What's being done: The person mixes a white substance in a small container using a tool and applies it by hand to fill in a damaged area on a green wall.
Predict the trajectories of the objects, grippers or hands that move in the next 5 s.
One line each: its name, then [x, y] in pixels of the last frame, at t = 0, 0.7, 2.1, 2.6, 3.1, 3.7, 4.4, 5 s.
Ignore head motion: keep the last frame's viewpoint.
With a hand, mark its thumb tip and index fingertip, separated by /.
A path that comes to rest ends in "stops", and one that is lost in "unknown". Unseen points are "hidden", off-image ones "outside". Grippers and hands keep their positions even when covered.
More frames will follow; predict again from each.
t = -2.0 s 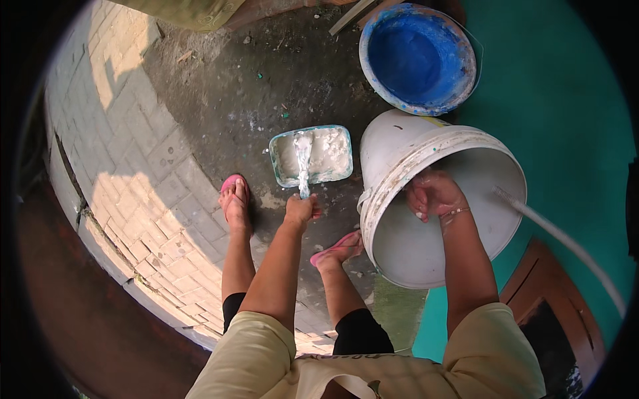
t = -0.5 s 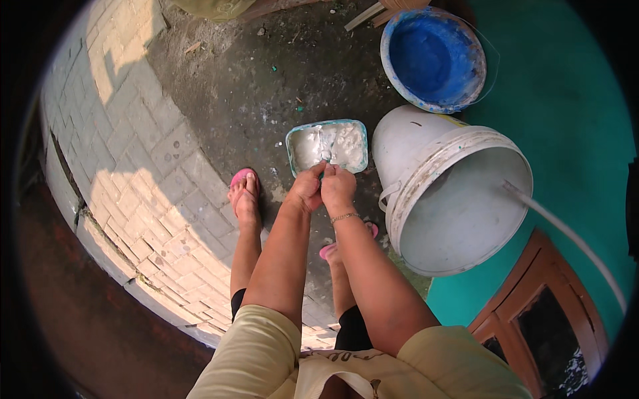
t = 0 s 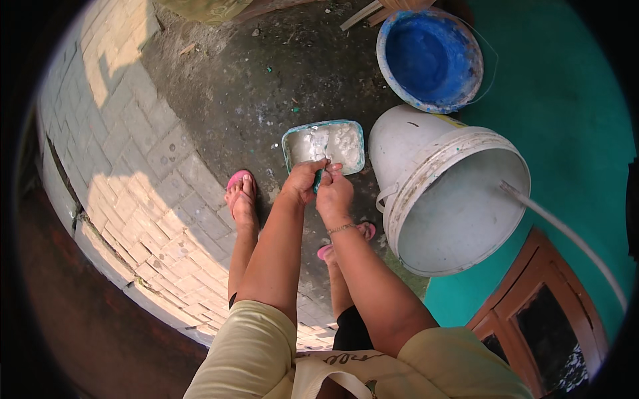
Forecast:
small teal rectangular putty container: [323, 147] [323, 147] [323, 147] [324, 150] [316, 153] [275, 230] hidden outside
putty knife with teal handle: [318, 161] [320, 161] [317, 159] [321, 166] [322, 172] [309, 233] hidden outside
left hand: [321, 153]/[330, 161] [319, 157]/[325, 160] [317, 156]/[309, 158] [298, 135]/[286, 121] [269, 142]/[261, 129] [231, 226]/[266, 174] unknown
right hand: [324, 173]/[326, 173] [425, 175]/[418, 177] [318, 172]/[315, 176] [328, 172]/[326, 172] [328, 179]/[327, 175] [333, 245]/[332, 242] unknown

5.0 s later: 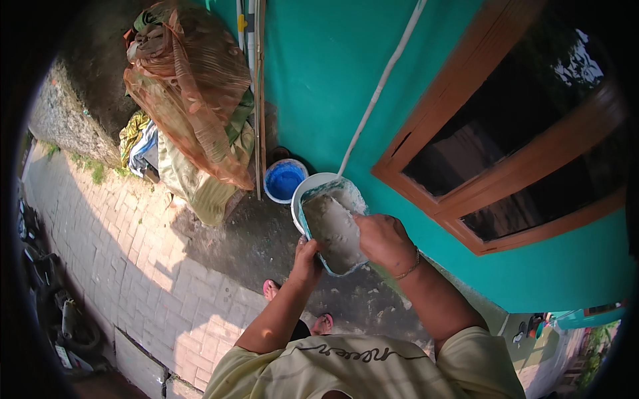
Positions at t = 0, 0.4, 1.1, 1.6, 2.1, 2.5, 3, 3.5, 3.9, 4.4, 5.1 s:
small teal rectangular putty container: [335, 226] [353, 243] [372, 265] [384, 277] [374, 286] [375, 306] [383, 334] [419, 372] [435, 383] [453, 398] [491, 391]
putty knife with teal handle: [354, 214] [384, 238] [389, 268] [416, 259] [388, 293] [407, 305] [394, 345] [449, 373] [455, 397] outside [496, 398]
left hand: [319, 243]/[325, 228] [336, 258]/[341, 240] [358, 279]/[368, 267] [366, 286]/[375, 269] [355, 292]/[368, 284] [353, 313]/[366, 301] [366, 336]/[377, 330] [408, 378]/[418, 367] [430, 388]/[435, 381] [456, 398]/[458, 394] [498, 387]/[495, 388]
right hand: [368, 233]/[358, 222] [404, 262]/[397, 252] [398, 283]/[399, 281] [422, 279]/[417, 271] [393, 311]/[391, 300] [411, 325]/[410, 310] [392, 362]/[394, 351] [442, 384]/[442, 382] outside outside outside

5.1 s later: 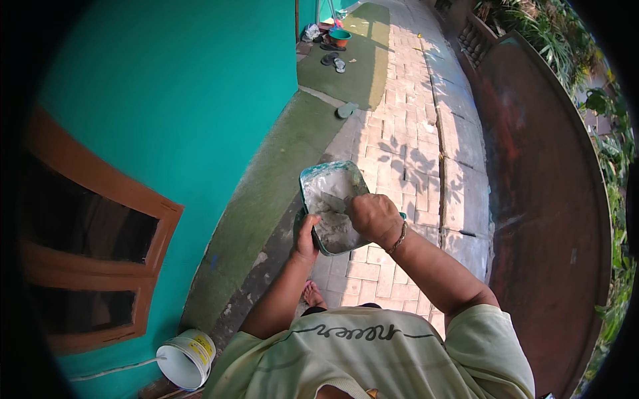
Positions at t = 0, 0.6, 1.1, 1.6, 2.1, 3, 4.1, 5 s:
small teal rectangular putty container: [335, 207] [389, 148] [387, 111] [387, 79] [403, 66] [375, 39] [367, 30] [347, 19]
putty knife with teal handle: [347, 206] [415, 135] [401, 107] [392, 58] [405, 51] [390, 40] [378, 20] [356, 8]
left hand: [316, 215]/[327, 207] [369, 151]/[376, 147] [372, 110]/[377, 111] [374, 78]/[375, 78] [393, 65]/[393, 66] [368, 38]/[365, 41] [362, 33]/[359, 33] [343, 21]/[338, 21]
right hand: [355, 209]/[355, 210] [424, 138]/[426, 139] [408, 109]/[411, 112] [397, 66]/[398, 65] [409, 55]/[410, 55] [393, 40]/[394, 40] [382, 22]/[379, 21] [359, 7]/[359, 8]

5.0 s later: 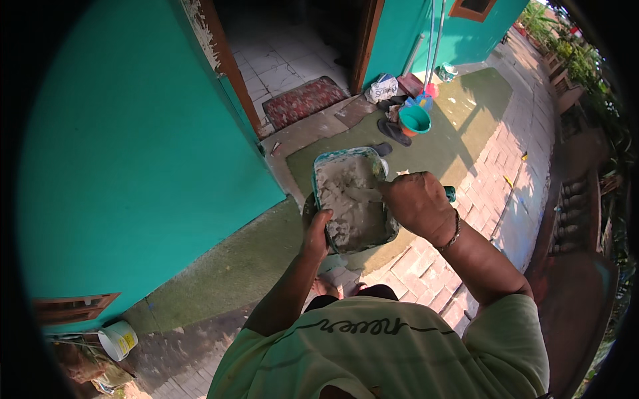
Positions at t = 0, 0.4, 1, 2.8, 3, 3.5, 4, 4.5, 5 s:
small teal rectangular putty container: [353, 200] [340, 171] [364, 134] [295, 63] [289, 57] [269, 49] [250, 47] [246, 34] [246, 30]
putty knife with teal handle: [382, 196] [356, 175] [371, 94] [326, 40] [317, 33] [294, 30] [273, 27] [266, 17] [263, 12]
left hand: [328, 212]/[331, 193] [321, 188]/[332, 177] [347, 153]/[345, 142] [285, 76]/[278, 72] [279, 67]/[272, 66] [257, 59]/[252, 59] [238, 59]/[246, 55] [234, 47]/[241, 44] [237, 37]/[235, 40]
right hand: [395, 197]/[392, 196] [368, 175]/[362, 173] [384, 103]/[381, 103] [303, 58]/[301, 60] [299, 49]/[297, 51] [276, 48]/[276, 51] [262, 46]/[263, 49] [257, 36]/[257, 39] [259, 23]/[258, 25]

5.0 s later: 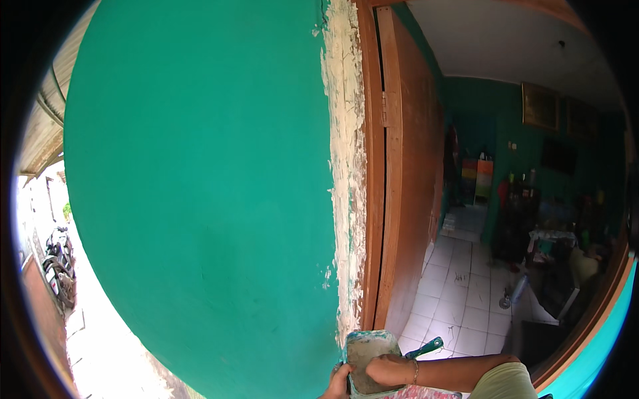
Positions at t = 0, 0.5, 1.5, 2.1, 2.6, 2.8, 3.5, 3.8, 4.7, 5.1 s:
right hand: [379, 376]/[379, 374] [379, 368]/[376, 364] [354, 131]/[355, 128] [346, 117]/[344, 116] [343, 127]/[343, 126] [348, 124]/[348, 124] [347, 121]/[347, 120] [348, 129]/[349, 125] [353, 128]/[352, 115] [347, 150]/[346, 143]

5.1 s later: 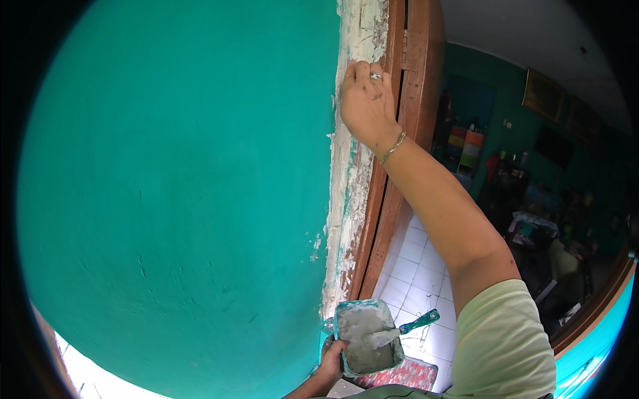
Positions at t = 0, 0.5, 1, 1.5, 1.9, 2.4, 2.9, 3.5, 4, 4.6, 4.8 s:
right hand: [355, 87]/[354, 78] [360, 79]/[357, 77] [364, 92]/[359, 62] [373, 68]/[374, 27] [363, 101]/[378, 60] [331, 92]/[370, 62] [356, 59]/[364, 31] [360, 93]/[362, 64] [357, 154]/[354, 127] [371, 85]/[365, 61] [367, 37]/[366, 15]

